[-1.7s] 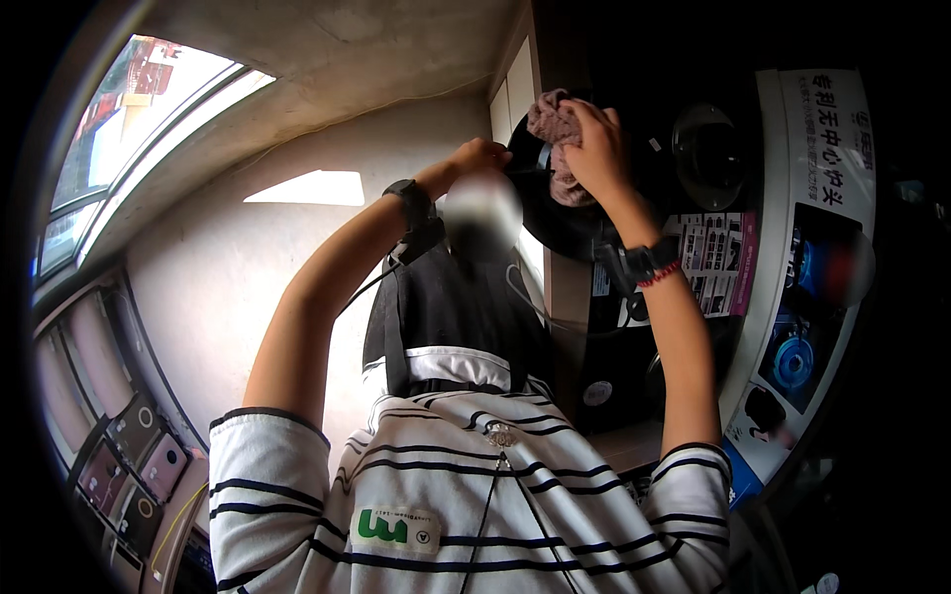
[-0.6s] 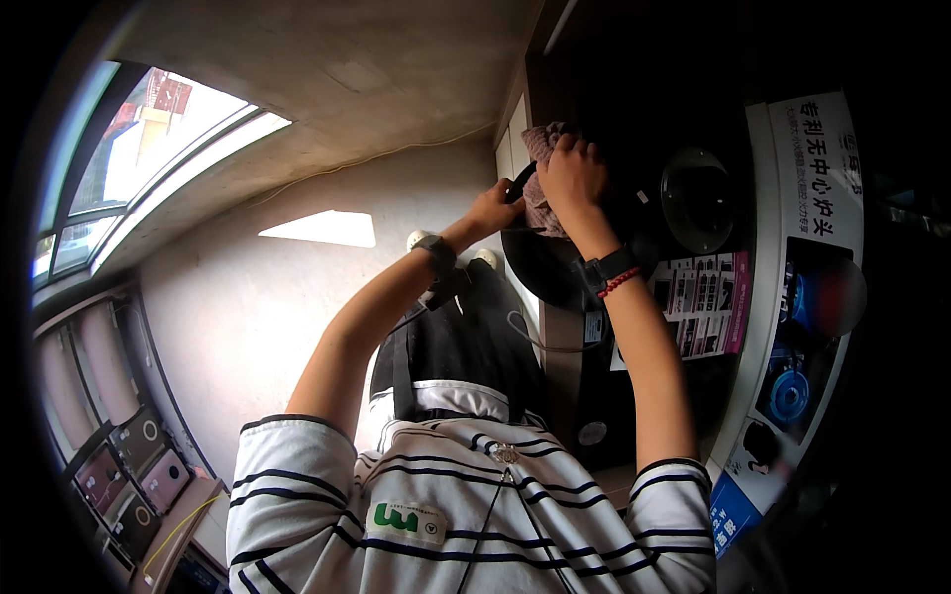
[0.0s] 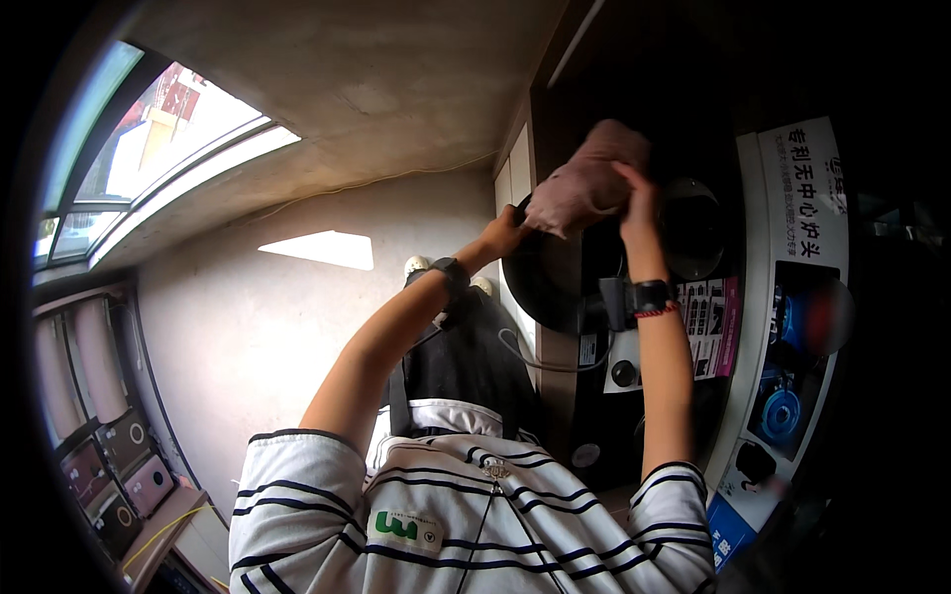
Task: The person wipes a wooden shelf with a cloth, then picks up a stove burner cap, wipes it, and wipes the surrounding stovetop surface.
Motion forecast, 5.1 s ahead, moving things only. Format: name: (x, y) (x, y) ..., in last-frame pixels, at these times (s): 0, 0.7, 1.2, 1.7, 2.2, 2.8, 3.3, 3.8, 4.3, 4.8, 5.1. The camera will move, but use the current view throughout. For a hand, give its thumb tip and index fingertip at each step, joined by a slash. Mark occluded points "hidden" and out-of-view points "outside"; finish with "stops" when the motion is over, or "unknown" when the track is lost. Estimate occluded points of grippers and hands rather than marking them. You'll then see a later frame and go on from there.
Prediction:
pink cleaning cloth: (587, 181) (610, 208) (601, 199) (602, 224) (668, 197) (649, 228) (677, 266) (618, 307) (621, 302) (622, 332) (661, 262)
left hand: (531, 223)/(511, 213) (547, 231)/(531, 178) (547, 230)/(531, 183) (549, 226)/(533, 181) (553, 232)/(537, 180) (546, 230)/(538, 177) stops
right hand: (619, 163)/(614, 156) (606, 186)/(606, 152) (602, 222)/(605, 186) (606, 224)/(603, 203) (694, 191)/(691, 192) (634, 244)/(613, 240) (687, 263)/(669, 248) (625, 303)/(639, 276) (603, 295)/(607, 279) (630, 331)/(626, 303) (666, 260)/(660, 232)

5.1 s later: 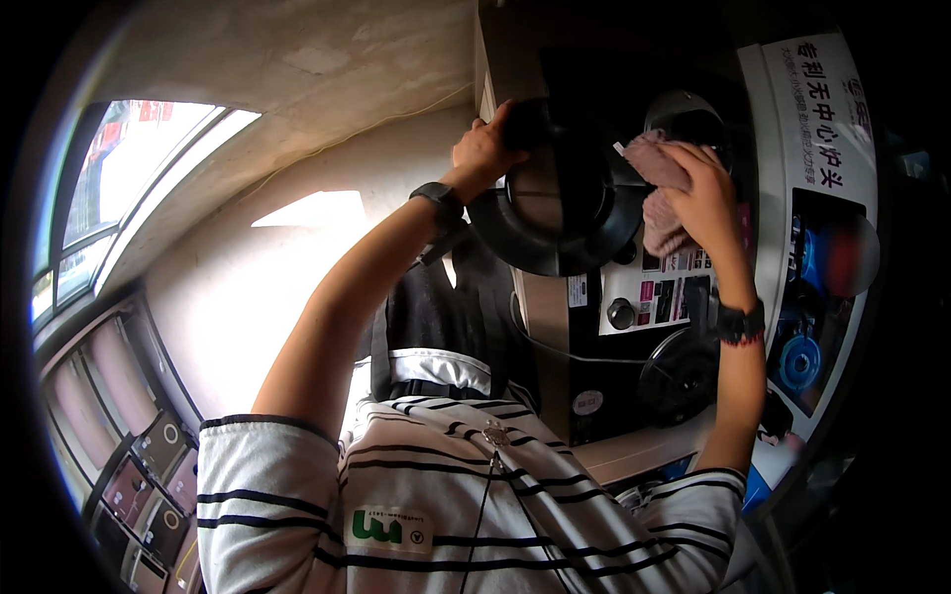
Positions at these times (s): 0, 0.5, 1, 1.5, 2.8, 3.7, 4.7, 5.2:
pink cleaning cloth: (661, 190) (660, 173) (624, 164) (584, 133) (613, 251) (609, 260) (610, 261) (550, 280)
right hand: (667, 188)/(658, 155) (610, 175)/(611, 168) (634, 160)/(610, 142) (588, 134)/(568, 112) (597, 260)/(580, 240) (608, 272)/(585, 258) (643, 257)/(636, 221) (544, 296)/(555, 272)

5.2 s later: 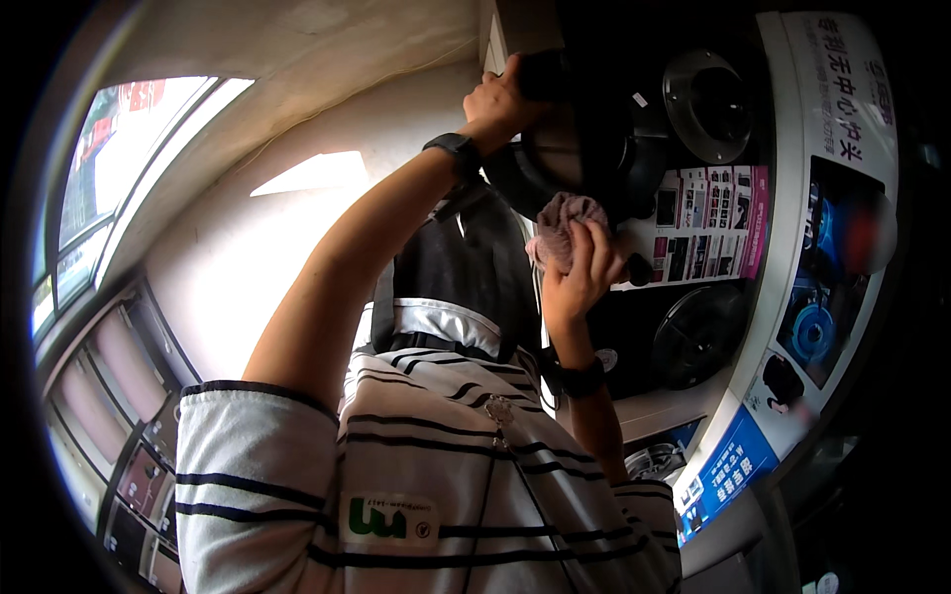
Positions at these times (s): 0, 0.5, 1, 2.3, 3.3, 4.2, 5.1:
pink cleaning cloth: (568, 232) (549, 215) (549, 251) (549, 226) (639, 313) (734, 204) (754, 152)
black ring-shaped burner grate: (568, 140) (584, 143) (586, 147) (594, 144) (562, 139) (330, 179) (321, 227)
left hand: (551, 105)/(520, 58) (560, 111)/(535, 63) (560, 114)/(536, 64) (566, 115)/(542, 65) (513, 113)/(496, 72) (295, 145)/(296, 119) (279, 225)/(272, 197)
right hand: (562, 249)/(573, 224) (545, 212)/(570, 185) (550, 247)/(578, 220) (551, 187)/(564, 188) (675, 318)/(681, 295) (774, 207)/(768, 196) (743, 162)/(768, 135)

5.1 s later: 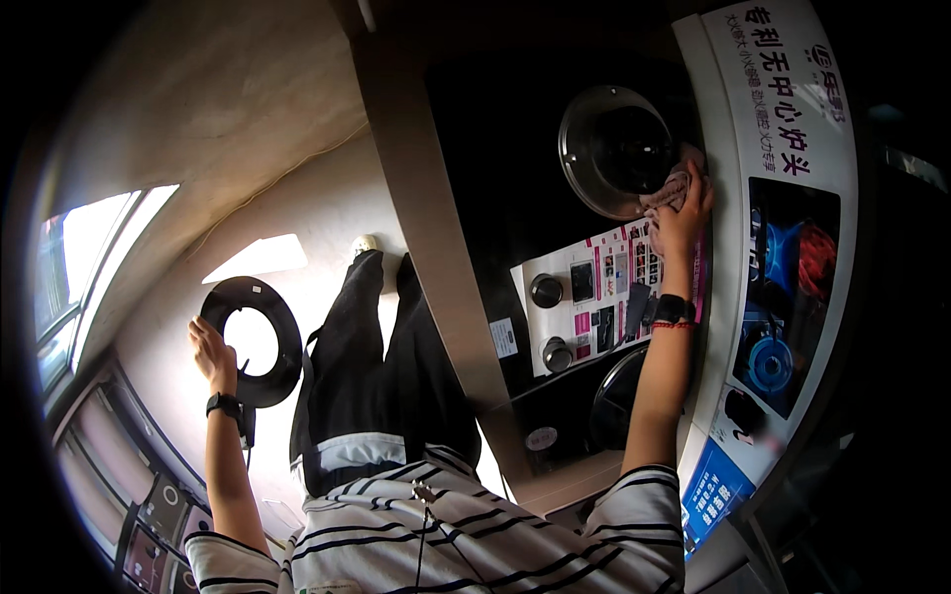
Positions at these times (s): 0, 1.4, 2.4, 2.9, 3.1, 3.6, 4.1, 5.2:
pink cleaning cloth: (676, 186) (646, 51) (512, 33) (560, 67) (508, 123) (542, 114) (532, 188) (633, 234)
black ring-shaped burner grate: (248, 342) (254, 356) (256, 336) (258, 343) (260, 348) (263, 341) (267, 343) (284, 360)
left hand: (211, 344)/(198, 320) (223, 372)/(206, 352) (223, 341)/(211, 321) (224, 353)/(212, 337) (229, 359)/(215, 344) (230, 353)/(214, 341) (241, 361)/(218, 353) (267, 383)/(266, 391)
right hand: (665, 199)/(690, 163) (637, 50)/(642, 26) (531, 50)/(511, 12) (559, 86)/(574, 50) (514, 157)/(520, 113) (547, 141)/(555, 101) (534, 216)/(551, 179) (640, 244)/(634, 203)

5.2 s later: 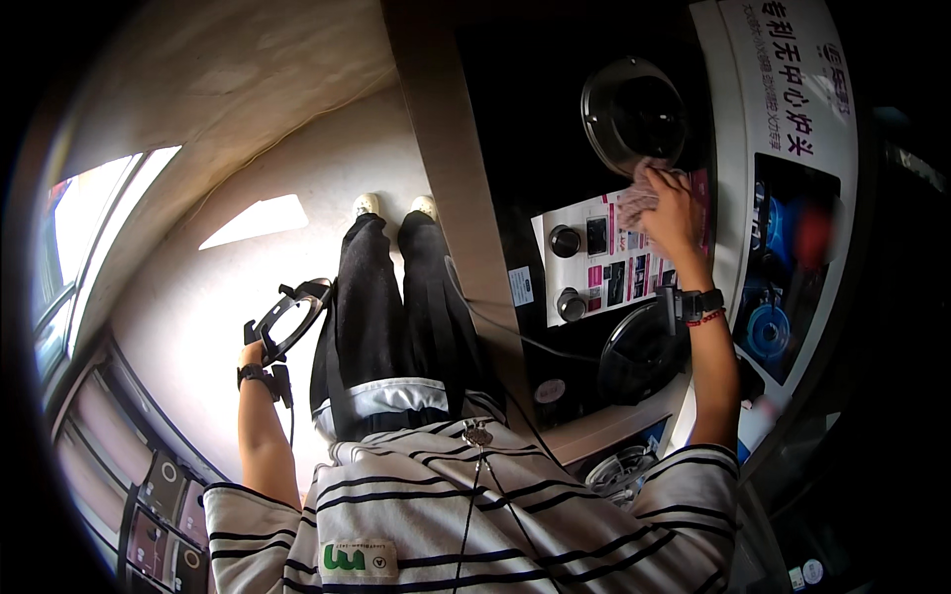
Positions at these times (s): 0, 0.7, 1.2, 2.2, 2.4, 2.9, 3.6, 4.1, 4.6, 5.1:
pink cleaning cloth: (648, 196) (541, 127) (524, 139) (494, 161) (489, 160) (475, 158) (481, 174) (488, 161) stops
black ring-shaped burner grate: (290, 319) (285, 318) (293, 296) (304, 214) (436, 154) (623, 126) (640, 128) (623, 121) stops
left hand: (272, 343)/(270, 352) (254, 342)/(253, 353) (279, 325)/(285, 326) (282, 264)/(282, 258) (336, 130)/(332, 135) (637, 57)/(644, 1) (626, 78)/(623, 22) (610, 72)/(611, 17) (610, 74)/(613, 18) (630, 64)/(614, 7)
right hand: (654, 205)/(650, 167) (557, 137)/(557, 83) (532, 172)/(526, 125) (506, 189)/(512, 147) (477, 196)/(492, 147) (467, 192)/(475, 150) stops

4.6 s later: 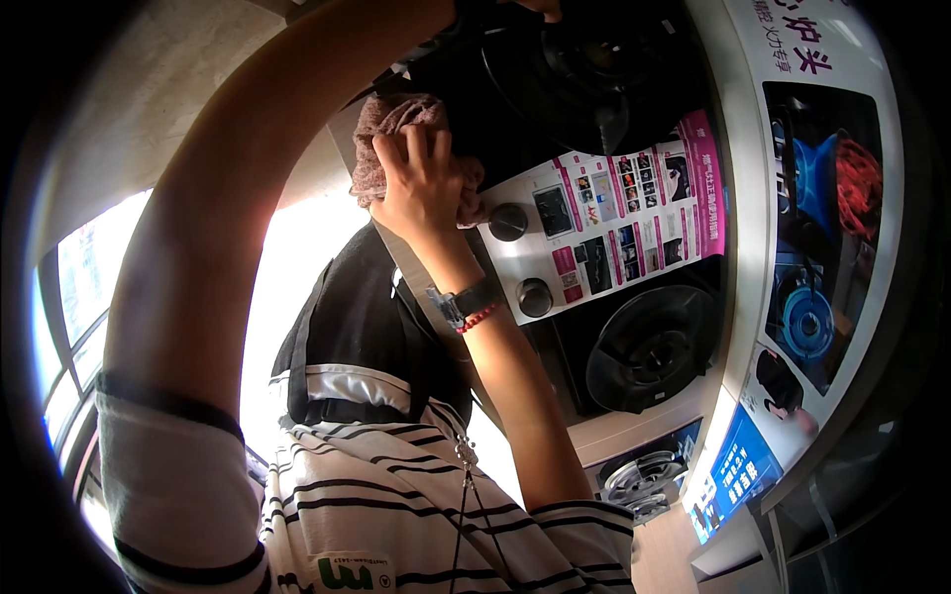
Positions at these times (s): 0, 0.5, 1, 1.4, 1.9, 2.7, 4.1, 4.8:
pink cleaning cloth: (404, 143) (405, 143) (403, 146) (509, 216) (690, 120) (709, 352) (567, 211) (650, 184)
left hand: (546, 18)/outside (565, 1)/outside (555, 9)/outside (489, 51)/outside (499, 87)/outside (586, 203)/(568, 163) (483, 239)/(497, 178) (469, 250)/(492, 195)
right hand: (393, 181)/(385, 150) (390, 180)/(383, 144) (389, 183)/(380, 146) (517, 236)/(541, 174) (713, 109)/(708, 78) (721, 365)/(745, 336) (552, 248)/(532, 198) (653, 201)/(651, 164)

